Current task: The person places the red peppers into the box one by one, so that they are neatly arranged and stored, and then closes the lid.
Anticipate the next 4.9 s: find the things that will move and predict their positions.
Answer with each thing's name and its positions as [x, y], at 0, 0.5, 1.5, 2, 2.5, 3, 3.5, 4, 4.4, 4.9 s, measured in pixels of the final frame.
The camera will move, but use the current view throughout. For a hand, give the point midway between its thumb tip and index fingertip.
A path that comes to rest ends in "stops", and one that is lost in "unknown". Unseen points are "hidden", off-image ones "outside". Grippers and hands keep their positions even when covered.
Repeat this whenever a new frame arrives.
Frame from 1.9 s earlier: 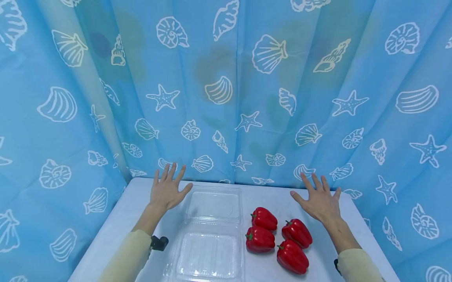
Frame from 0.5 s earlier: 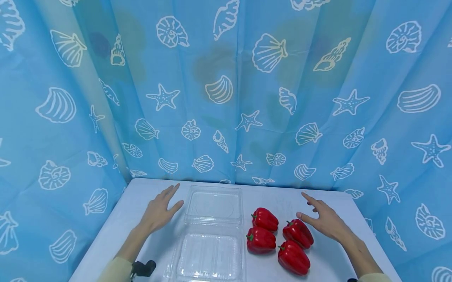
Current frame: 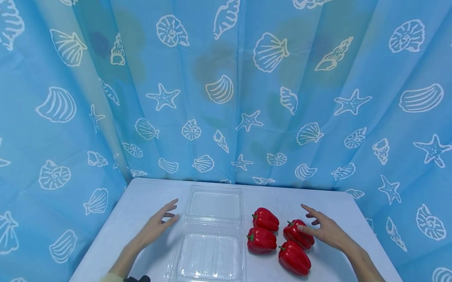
red bell pepper: [299, 234] [299, 234] [298, 232] [299, 230] [296, 223] [287, 216] [271, 213] [258, 213] [251, 216] [243, 219]
left hand: [185, 204] [187, 219] [189, 225] stops
right hand: [300, 215] [298, 222] [297, 226] [298, 223] [297, 216] [287, 210] [272, 206] [259, 207] [253, 210] [244, 212]

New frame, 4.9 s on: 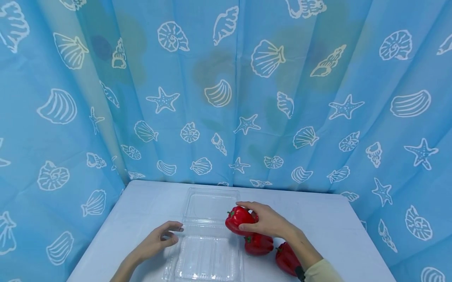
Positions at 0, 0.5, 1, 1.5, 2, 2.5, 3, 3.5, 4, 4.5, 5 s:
red bell pepper: [241, 220] [234, 223] [229, 228] [227, 234] [224, 237] [222, 241] stops
right hand: [241, 214] [235, 216] [231, 222] [229, 229] [226, 231] [225, 238] [226, 239] [226, 238] [227, 239] [228, 238] [232, 232]

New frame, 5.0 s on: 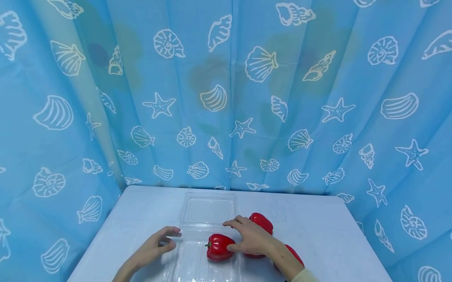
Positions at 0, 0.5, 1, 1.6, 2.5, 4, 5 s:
right hand: [229, 235] [239, 224] [253, 218] [258, 219] [258, 219] [259, 218] [254, 212]

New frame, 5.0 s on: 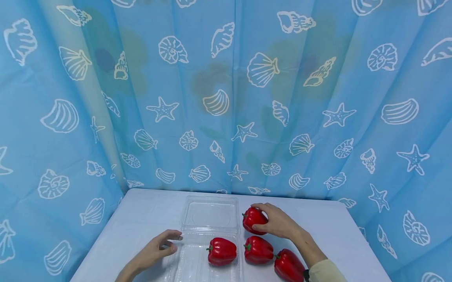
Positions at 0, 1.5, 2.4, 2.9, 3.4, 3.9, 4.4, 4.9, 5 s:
red bell pepper: [255, 221] [241, 231] [235, 242] [229, 250] [225, 257] [223, 266] [223, 269] stops
right hand: [255, 216] [242, 224] [234, 235] [229, 242] [226, 250] [226, 260] [226, 266] stops

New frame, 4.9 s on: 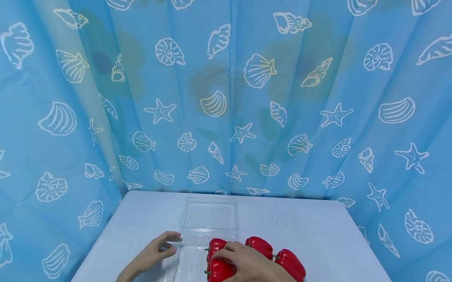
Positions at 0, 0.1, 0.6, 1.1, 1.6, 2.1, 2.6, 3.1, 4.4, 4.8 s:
right hand: [224, 269] [224, 269] [223, 271] [223, 270] [223, 270] [227, 261] [239, 242] [252, 238] [257, 246] [258, 245]

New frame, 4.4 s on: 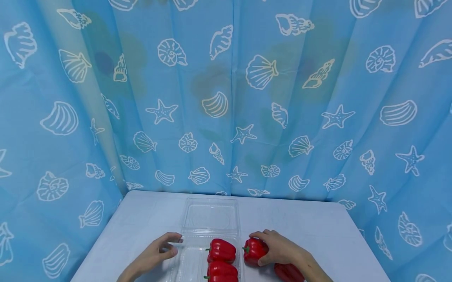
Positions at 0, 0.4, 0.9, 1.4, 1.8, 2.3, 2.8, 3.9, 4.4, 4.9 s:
red bell pepper: [256, 251] [256, 249] [257, 246] [257, 241] [254, 238] [250, 237] [244, 235] [228, 233] [218, 233] [208, 234]
right hand: [258, 247] [258, 246] [258, 243] [258, 238] [256, 234] [253, 233] [246, 231] [232, 228] [222, 227] [213, 227]

